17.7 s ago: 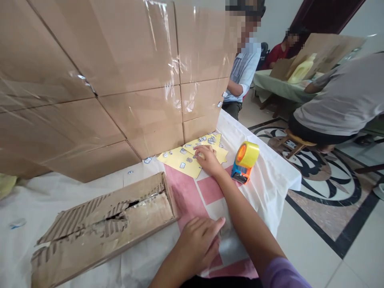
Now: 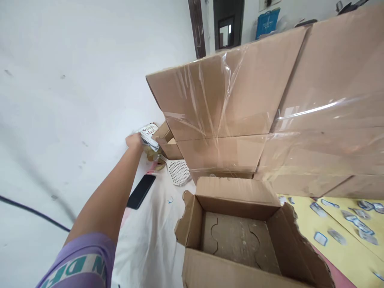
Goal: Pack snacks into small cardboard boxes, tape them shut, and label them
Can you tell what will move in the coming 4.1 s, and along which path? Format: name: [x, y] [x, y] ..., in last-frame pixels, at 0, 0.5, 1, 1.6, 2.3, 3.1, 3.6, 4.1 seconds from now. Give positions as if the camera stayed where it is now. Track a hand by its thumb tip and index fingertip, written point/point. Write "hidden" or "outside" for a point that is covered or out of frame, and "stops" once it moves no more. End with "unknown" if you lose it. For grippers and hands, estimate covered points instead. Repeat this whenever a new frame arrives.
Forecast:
small cardboard box with glossy taped flaps: [240, 240] [236, 250] [227, 269] [235, 269] outside outside outside outside
white Super Meal snack bag: [148, 135] [92, 176] [253, 256] [246, 268] hidden hidden hidden hidden
left hand: [147, 132]/[143, 133] [26, 181]/[49, 177] [218, 230]/[218, 219] [182, 287]/[166, 247] [201, 266]/[196, 240] outside/[285, 282] outside outside

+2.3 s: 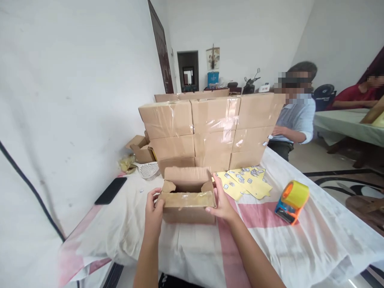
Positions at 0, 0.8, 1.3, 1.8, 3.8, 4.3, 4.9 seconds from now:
orange and blue tape dispenser with yellow roll: [292, 202] [292, 202] [294, 203] [264, 214] [251, 276] [247, 271] [244, 265]
left hand: [163, 198]/[161, 190] [200, 202]/[199, 190] [196, 204]/[197, 194] [201, 207]/[203, 199] unknown
right hand: [205, 209]/[213, 176] [213, 197]/[226, 173] [298, 189]/[302, 189] [267, 204]/[260, 200] [290, 272]/outside unknown

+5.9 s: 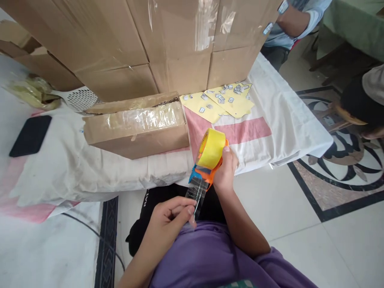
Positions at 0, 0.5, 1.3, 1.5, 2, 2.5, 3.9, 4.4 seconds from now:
orange and blue tape dispenser with yellow roll: [208, 158] [205, 155] [209, 156] [207, 158] [209, 159] [205, 159] [196, 166] [195, 175]
left hand: [194, 205]/[197, 205] [200, 200]/[203, 201] [199, 201]/[203, 200] [201, 201]/[206, 200] [203, 202]/[208, 201] [197, 195]/[202, 196] [185, 196]/[190, 211] [185, 211]/[192, 221]
right hand: [227, 145]/[216, 154] [209, 148]/[203, 146] [207, 149]/[206, 147] [218, 152]/[207, 158] [222, 146]/[215, 147] [215, 146]/[204, 151] [207, 153]/[202, 158] [210, 156]/[201, 176]

